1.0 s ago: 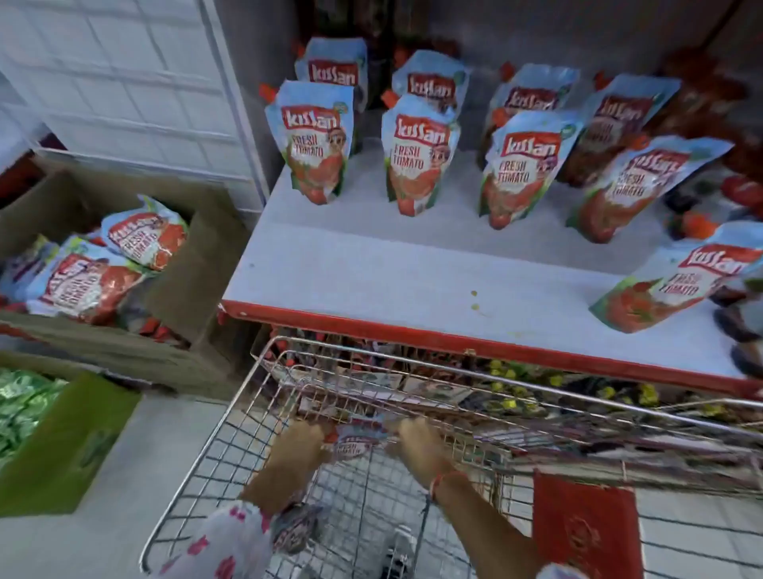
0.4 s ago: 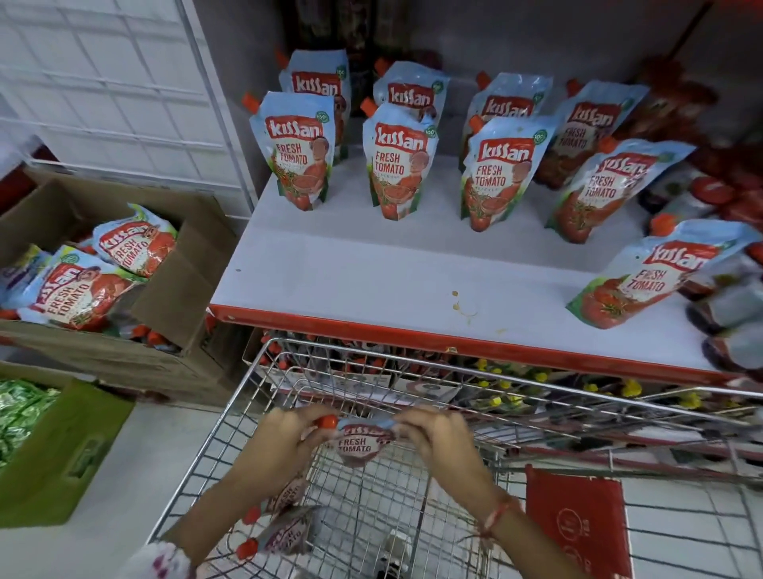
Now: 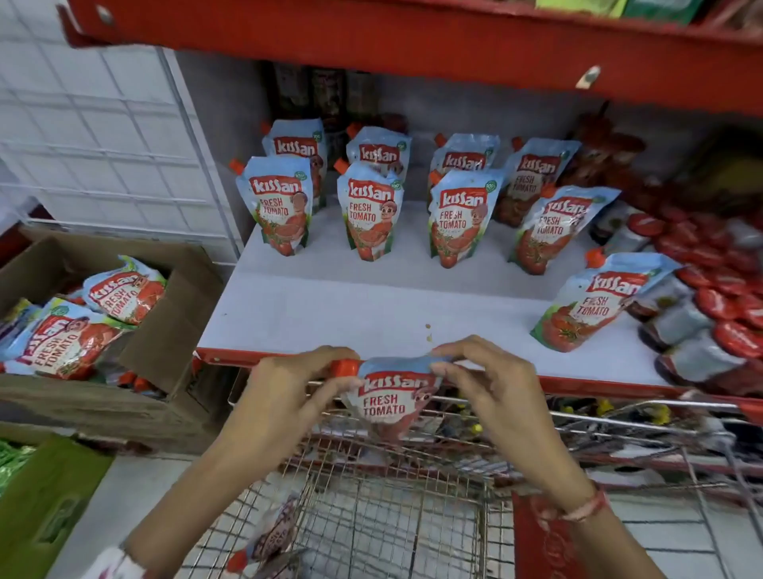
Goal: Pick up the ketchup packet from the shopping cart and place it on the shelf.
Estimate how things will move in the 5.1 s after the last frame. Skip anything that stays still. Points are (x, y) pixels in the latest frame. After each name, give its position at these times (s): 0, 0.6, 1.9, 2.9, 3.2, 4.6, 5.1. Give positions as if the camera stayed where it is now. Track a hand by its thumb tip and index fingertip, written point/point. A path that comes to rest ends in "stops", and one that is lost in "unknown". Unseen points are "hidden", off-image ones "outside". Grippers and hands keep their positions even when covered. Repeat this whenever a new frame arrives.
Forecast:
Kissan ketchup pouch with red cap: (391, 396) (475, 293) (485, 293) stops
Kissan ketchup pouch with red cap: (271, 532) hidden (254, 535) (273, 507) (290, 466) (356, 289) (349, 295)
left hand: (368, 379)/(362, 358) (457, 260)/(453, 247) (264, 502)/(267, 472) (261, 496)/(265, 479) (269, 435)/(276, 419) (337, 253)/(337, 238) (296, 309)/(295, 292)
right hand: (437, 363)/(429, 362) (528, 253)/(524, 248) (318, 483)/(306, 468) (328, 476)/(312, 467) (348, 423)/(334, 415) (398, 249)/(396, 248) (369, 314)/(370, 294)

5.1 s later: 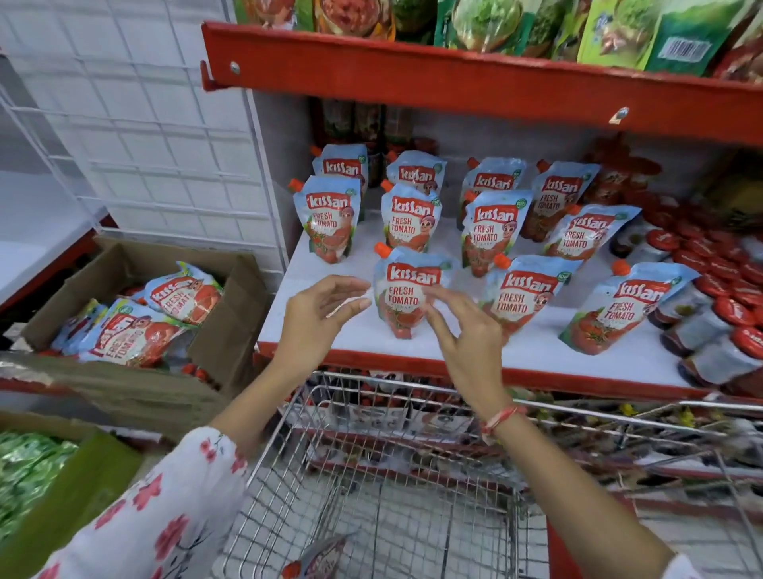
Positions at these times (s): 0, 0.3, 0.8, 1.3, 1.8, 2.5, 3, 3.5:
Kissan ketchup pouch with red cap: (320, 559) (320, 559) (325, 558) (324, 555) (335, 486) (302, 289) (310, 274) (308, 275)
left hand: (366, 301)/(363, 287) (332, 421)/(333, 408) (313, 575)/(300, 550) (304, 544)/(303, 534) (303, 466)/(308, 446) (272, 249)/(270, 235) (283, 241)/(280, 230) (283, 243)/(277, 232)
right hand: (428, 306)/(428, 290) (375, 430)/(373, 415) (359, 540)/(351, 529) (364, 522)/(356, 522) (380, 448)/(377, 455) (353, 244)/(347, 251) (349, 235)/(346, 241) (343, 236)/(342, 238)

